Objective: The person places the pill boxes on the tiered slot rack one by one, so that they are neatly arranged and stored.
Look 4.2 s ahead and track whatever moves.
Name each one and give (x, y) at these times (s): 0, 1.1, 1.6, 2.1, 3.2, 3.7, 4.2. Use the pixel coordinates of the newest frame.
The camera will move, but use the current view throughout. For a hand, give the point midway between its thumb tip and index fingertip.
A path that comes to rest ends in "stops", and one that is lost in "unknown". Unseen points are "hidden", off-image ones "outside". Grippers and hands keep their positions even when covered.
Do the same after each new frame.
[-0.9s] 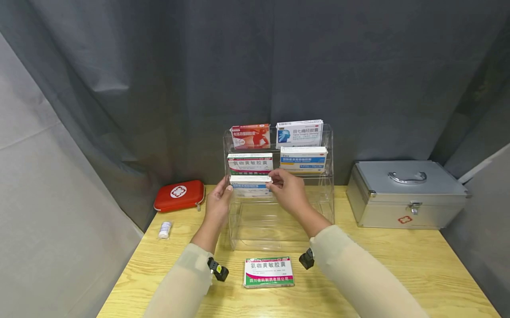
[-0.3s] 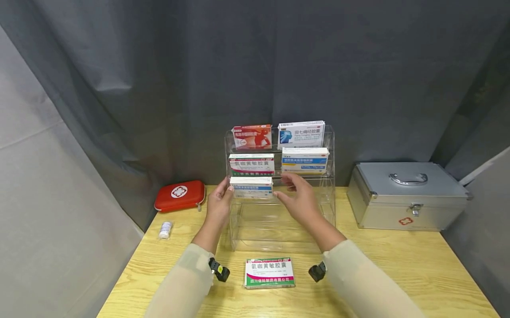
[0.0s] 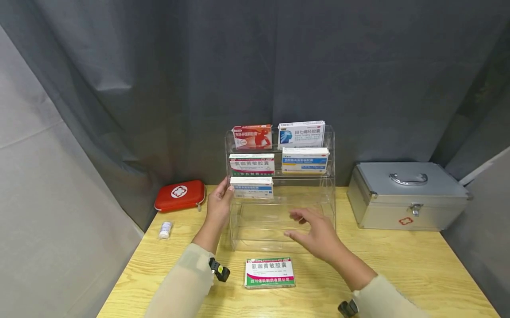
white, green and pink pill box: (269, 273) (269, 274) (273, 276) (284, 276) (307, 173) (302, 185) (299, 187)
right hand: (293, 221) (292, 268) (295, 270) (307, 266) (330, 164) (324, 174) (323, 181)

